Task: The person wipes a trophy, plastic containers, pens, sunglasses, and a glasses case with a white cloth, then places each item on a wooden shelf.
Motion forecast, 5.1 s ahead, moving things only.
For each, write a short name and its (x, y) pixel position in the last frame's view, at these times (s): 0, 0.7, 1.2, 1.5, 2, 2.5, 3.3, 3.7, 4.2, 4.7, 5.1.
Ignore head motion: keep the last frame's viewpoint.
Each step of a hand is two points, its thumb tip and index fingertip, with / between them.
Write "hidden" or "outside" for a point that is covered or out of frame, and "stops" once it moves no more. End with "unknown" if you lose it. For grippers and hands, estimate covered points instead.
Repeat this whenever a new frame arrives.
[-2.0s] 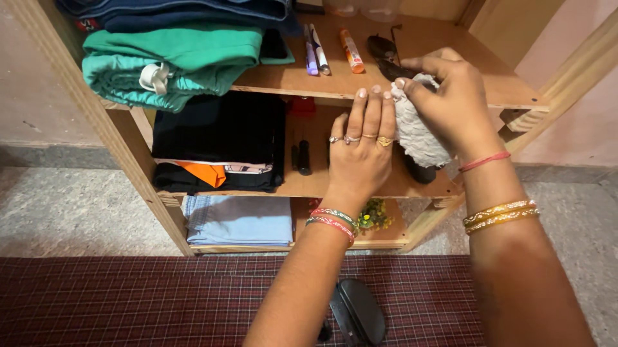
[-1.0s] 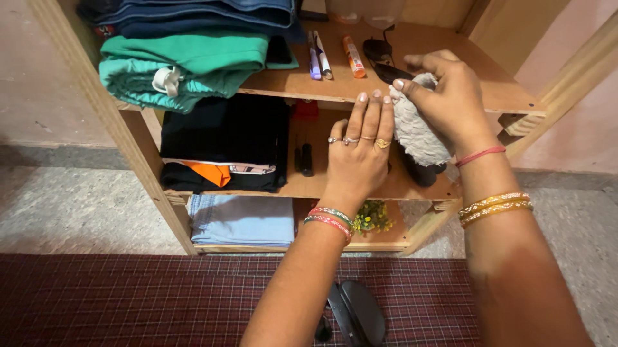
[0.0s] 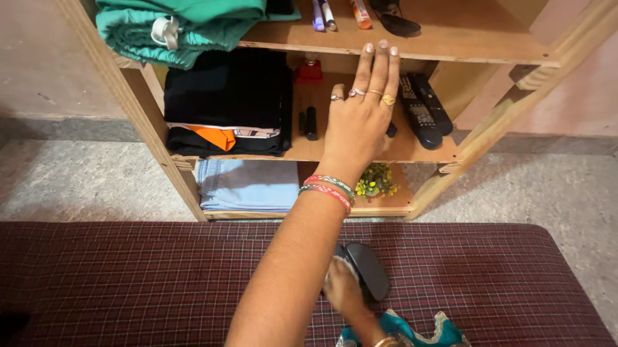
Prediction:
white cloth: (346, 267) (340, 262) (277, 271) (276, 275) (340, 260) (293, 244) (323, 256) (247, 285) (244, 293) (245, 306) (269, 260)
dark sunglasses: (329, 278) (328, 273) (289, 261) (260, 252) (257, 269) (257, 294) (263, 288) (256, 272) (249, 256) (249, 261) (246, 306)
left hand: (376, 111)/(393, 49) (312, 243)/(293, 222) (265, 253)/(284, 235) (264, 254)/(275, 230) (265, 251)/(279, 228) (272, 254)/(295, 243) (278, 255)/(285, 243) (266, 260)/(267, 236) (267, 268)/(288, 250) (263, 259)/(288, 240) (258, 256)/(287, 239)
right hand: (326, 276)/(328, 261) (342, 270)/(344, 257) (256, 326)/(273, 284) (261, 320)/(271, 286) (343, 281)/(347, 263) (277, 282)/(284, 254) (328, 266)/(332, 249) (255, 314)/(258, 272) (243, 321)/(260, 279) (237, 339)/(260, 287) (269, 302)/(279, 267)

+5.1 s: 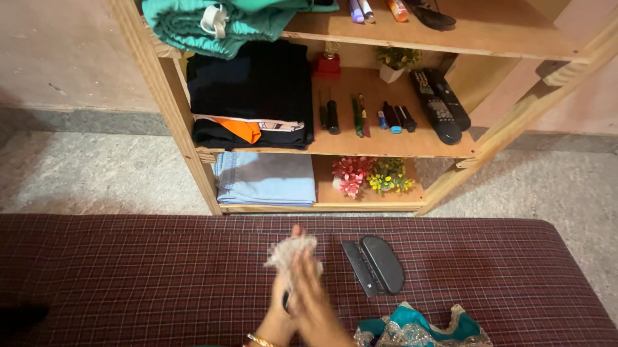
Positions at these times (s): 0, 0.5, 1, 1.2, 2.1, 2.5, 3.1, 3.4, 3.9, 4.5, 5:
white cloth: (291, 255) (296, 242) (313, 235) (302, 257) (285, 299) (368, 281) (297, 293) (354, 268) (296, 262) (321, 268) (321, 257)
dark sunglasses: (287, 299) (291, 302) (306, 288) (291, 283) (288, 265) (295, 273) (296, 254) (307, 276) (313, 289) (319, 304) (308, 288)
left hand: (280, 251)/(307, 234) (284, 256)/(307, 242) (298, 259)/(324, 245) (284, 252)/(303, 238) (276, 251)/(290, 239) (289, 252)/(288, 237) (287, 250)/(292, 226) (287, 246)/(300, 226) (273, 251)/(296, 233) (308, 267)/(329, 259) (301, 252)/(326, 247)
right hand: (293, 296)/(300, 262) (296, 278)/(307, 243) (316, 250)/(318, 225) (300, 293)/(301, 266) (300, 320)/(295, 301) (395, 299)/(380, 268) (305, 315)/(298, 295) (368, 288)/(368, 270) (302, 286)/(296, 266) (323, 275)/(318, 263) (331, 263)/(332, 257)

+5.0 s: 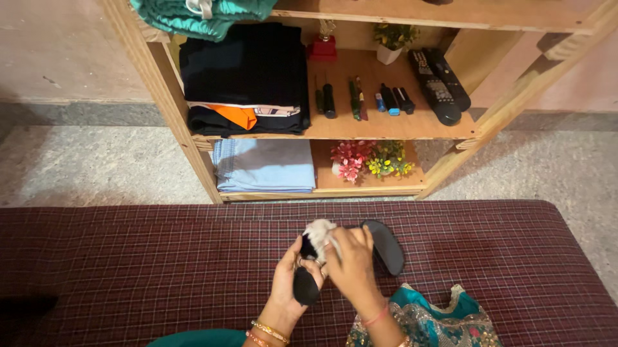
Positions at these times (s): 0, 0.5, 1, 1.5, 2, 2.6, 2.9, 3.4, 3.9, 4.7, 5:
white cloth: (321, 237) (290, 277) (368, 252) (347, 296) (481, 139) (493, 20) (495, 21) (491, 19) (489, 18) (507, 57) (400, 235)
dark sunglasses: (307, 267) (296, 241) (294, 251) (330, 240) (509, 50) outside outside outside outside outside outside
left hand: (301, 233)/(325, 227) (288, 235)/(300, 211) (282, 227)/(295, 201) (313, 211)/(323, 189) (435, 91)/(425, 24) (400, 55)/(420, 5) (398, 54)/(418, 5) (398, 54)/(419, 2) (400, 54)/(418, 5) (397, 82)/(424, 2) (403, 104)/(427, 18)
right hand: (330, 243)/(332, 237) (290, 306)/(279, 281) (383, 258)/(369, 238) (349, 287)/(341, 272) (507, 111)/(507, 98) outside outside outside outside (555, 0)/outside (418, 222)/(399, 219)

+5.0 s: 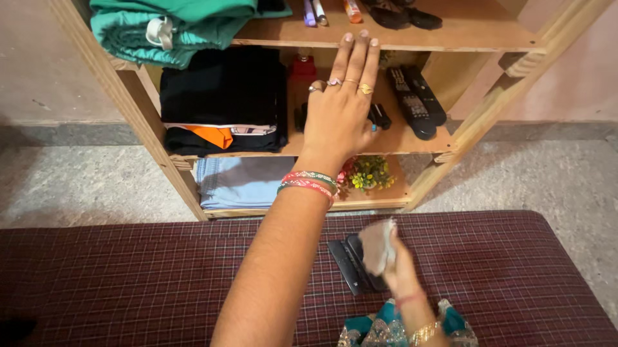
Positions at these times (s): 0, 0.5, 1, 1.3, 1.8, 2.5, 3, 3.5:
white cloth: (378, 246) (344, 256) (332, 257) (386, 243) (361, 245) (361, 247) (352, 240) (297, 235)
black glasses case: (367, 265) (367, 265) (367, 265) (367, 265) (359, 247) (355, 252) (329, 239) (284, 254)
slim black remote: (345, 267) (345, 267) (320, 248) (313, 270) stops
left hand: (362, 118)/(374, 37) (296, 247)/(295, 227) (266, 249)/(268, 268) (270, 255)/(274, 264) (325, 330)/(297, 296) outside/(291, 327) (296, 261)/(279, 217) (280, 254)/(284, 227)
right hand: (394, 232)/(376, 229) (339, 273)/(332, 247) (344, 271)/(337, 259) (391, 252)/(394, 238) (351, 266)/(362, 239) (350, 267)/(363, 241) (333, 257)/(347, 229) (283, 276)/(300, 233)

